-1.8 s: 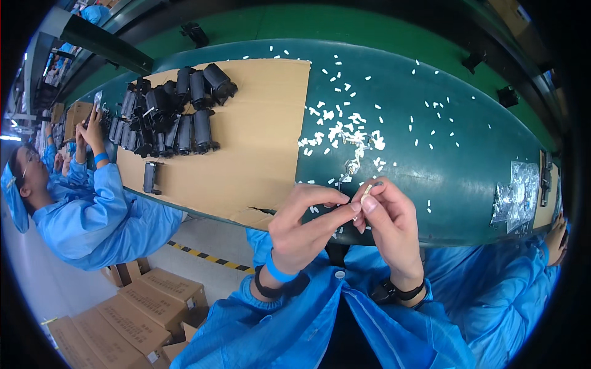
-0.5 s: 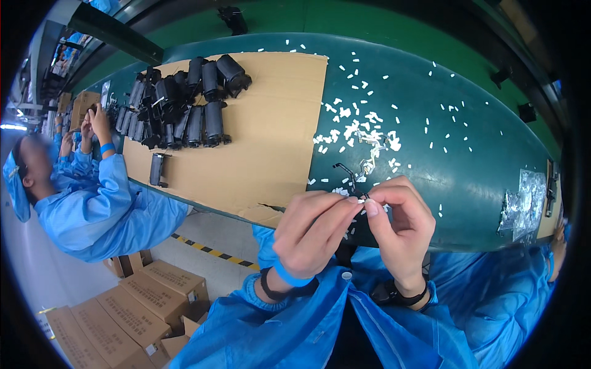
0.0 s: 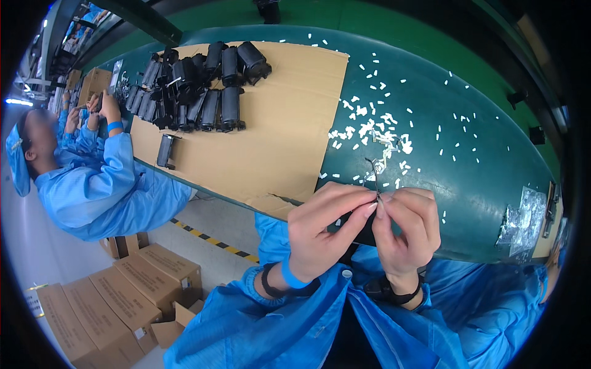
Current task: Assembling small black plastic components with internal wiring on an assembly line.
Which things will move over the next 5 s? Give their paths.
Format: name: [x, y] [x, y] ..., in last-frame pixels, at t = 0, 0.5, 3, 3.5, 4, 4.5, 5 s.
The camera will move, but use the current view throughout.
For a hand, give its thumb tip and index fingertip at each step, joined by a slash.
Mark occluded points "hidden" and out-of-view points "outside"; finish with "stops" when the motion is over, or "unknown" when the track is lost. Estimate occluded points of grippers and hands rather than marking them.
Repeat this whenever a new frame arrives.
black plastic cylindrical housing: [167, 151] [167, 151] [167, 151] [170, 164] [227, 177] [265, 179] [307, 160]
thin black wired part: [377, 183] [399, 172] hidden hidden [277, 237] [299, 209] [351, 189]
left hand: [365, 207]/[367, 195] [361, 200]/[367, 184] [105, 278]/[28, 264] [172, 169]/[165, 164] [213, 167]/[221, 161] [252, 174]/[247, 159] [259, 174]/[279, 129]
right hand: [376, 205]/[385, 198] [401, 190]/[405, 186] [412, 210]/[413, 209] [422, 184]/[424, 183] [299, 235]/[295, 228] [319, 225]/[323, 221] [368, 192]/[370, 187]

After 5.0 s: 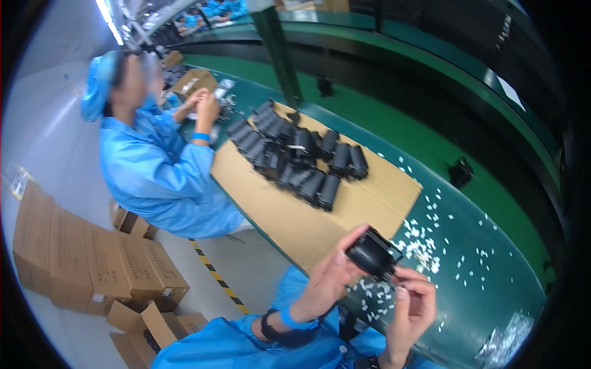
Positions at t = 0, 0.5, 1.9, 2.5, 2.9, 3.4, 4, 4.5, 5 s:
black plastic cylindrical housing: [373, 255] [383, 280] [376, 284] [385, 280] [379, 282] [374, 278] [374, 267] [370, 270] [363, 273]
thin black wired part: [392, 283] [394, 287] [411, 294] [421, 299] [421, 301] [426, 305] [383, 319] [365, 330] [400, 329]
left hand: [341, 252]/[361, 226] [360, 280]/[381, 256] [368, 316]/[340, 225] [378, 307]/[360, 265] [377, 306]/[351, 257] [371, 298]/[345, 254] [380, 291]/[345, 255] [373, 303]/[285, 280] [366, 308]/[273, 240]
right hand: [402, 288]/[404, 285] [408, 289]/[410, 287] [411, 305]/[423, 304] [425, 306]/[433, 307] [425, 306]/[433, 308] [431, 313]/[436, 310] [386, 316]/[395, 322] [365, 328]/[376, 332] [408, 332]/[412, 339]

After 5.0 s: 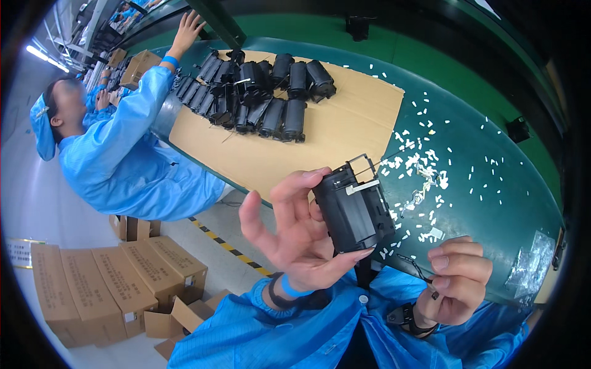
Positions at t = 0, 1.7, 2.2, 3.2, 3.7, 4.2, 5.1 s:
black plastic cylindrical housing: [354, 208] [367, 198] [340, 221] [359, 228] [346, 214] [366, 222] [383, 215]
thin black wired part: [420, 272] [419, 242] [415, 237] [417, 228] [405, 214] [402, 210] [419, 207]
left hand: [370, 252]/[228, 193] [323, 208]/[355, 162] [313, 259]/[319, 159] [343, 267]/[341, 172] [325, 251]/[319, 153] [370, 266]/[312, 158] [380, 242]/[349, 163]
right hand: [431, 273]/[437, 286] [435, 245]/[440, 245] [413, 253]/[433, 252] [414, 249]/[426, 245] [408, 251]/[417, 245] [405, 248]/[413, 242] [417, 219]/[431, 218]

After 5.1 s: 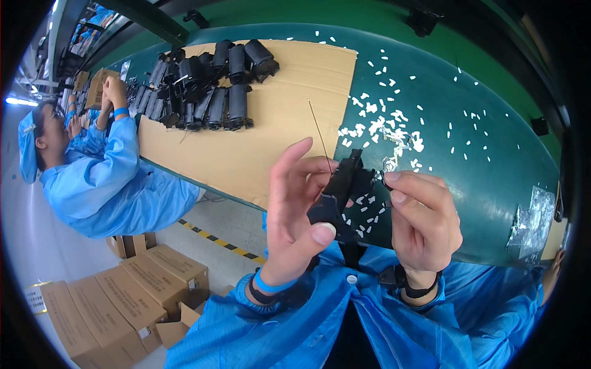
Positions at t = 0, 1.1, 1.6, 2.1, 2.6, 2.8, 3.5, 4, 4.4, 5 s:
black plastic cylindrical housing: [340, 196] [331, 185] [330, 185] [330, 183] [323, 178] [329, 184] [354, 234] [344, 236] [342, 230] [360, 219]
thin black wired part: [384, 180] [378, 174] [381, 181] [376, 176] [375, 175] [374, 179] [396, 214] hidden hidden hidden
left hand: [331, 231]/[297, 141] [307, 197]/[307, 143] [291, 187]/[313, 146] [292, 185]/[313, 143] [286, 184]/[315, 141] [286, 191]/[320, 141] [359, 237]/[367, 201] [348, 229]/[349, 214] [348, 225]/[352, 203] [348, 229]/[349, 213]
right hand: [385, 193]/[398, 192] [384, 179]/[391, 173] [378, 186]/[382, 175] [384, 181]/[389, 169] [381, 178]/[384, 158] [373, 192]/[376, 173] [383, 222]/[393, 218] [378, 233]/[367, 226] [361, 229]/[368, 210] [366, 223]/[369, 226]

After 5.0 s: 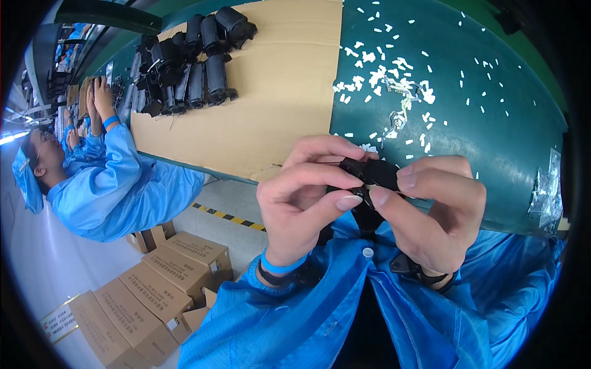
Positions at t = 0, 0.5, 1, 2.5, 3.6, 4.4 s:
black plastic cylindrical housing: [368, 189] [382, 192] [343, 158] [406, 156] [369, 158] [400, 181]
thin black wired part: hidden [416, 205] [401, 173] hidden [389, 197] hidden
left hand: [354, 203]/[354, 182] [370, 209]/[363, 192] [350, 188]/[367, 210] [339, 170]/[341, 173] [381, 186]/[381, 193] [388, 204]/[379, 206]
right hand: [376, 193]/[378, 199] [383, 198]/[387, 222] [385, 206]/[391, 197] [376, 185]/[390, 185] [391, 200]/[396, 177] [405, 187]/[400, 146]

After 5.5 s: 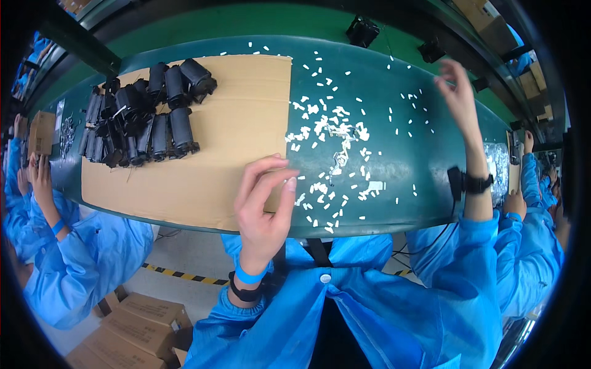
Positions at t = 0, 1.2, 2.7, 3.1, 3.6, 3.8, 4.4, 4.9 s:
black plastic cylindrical housing: [182, 132] [182, 132] [182, 132] [182, 132] [182, 132] [185, 137] [195, 152] [235, 184]
thin black wired part: hidden [339, 185] [368, 153] [358, 177] [375, 165] [375, 164] [375, 162] [375, 159]
small white sleeve: hidden [302, 176] [332, 162] [352, 183] hidden hidden hidden hidden
left hand: [291, 182]/[295, 174] [299, 192]/[297, 177] [325, 169]/[328, 155] [344, 190]/[346, 177] [326, 174]/[314, 144] [190, 166]/[170, 122] [210, 170]/[182, 128] [221, 205]/[213, 148]
right hand: [437, 80]/[442, 63] [342, 193]/[342, 180] [357, 172]/[363, 169] [361, 183]/[364, 174] [379, 170]/[381, 169] [351, 148]/[356, 140] [350, 134]/[353, 132] [379, 155]/[384, 152]

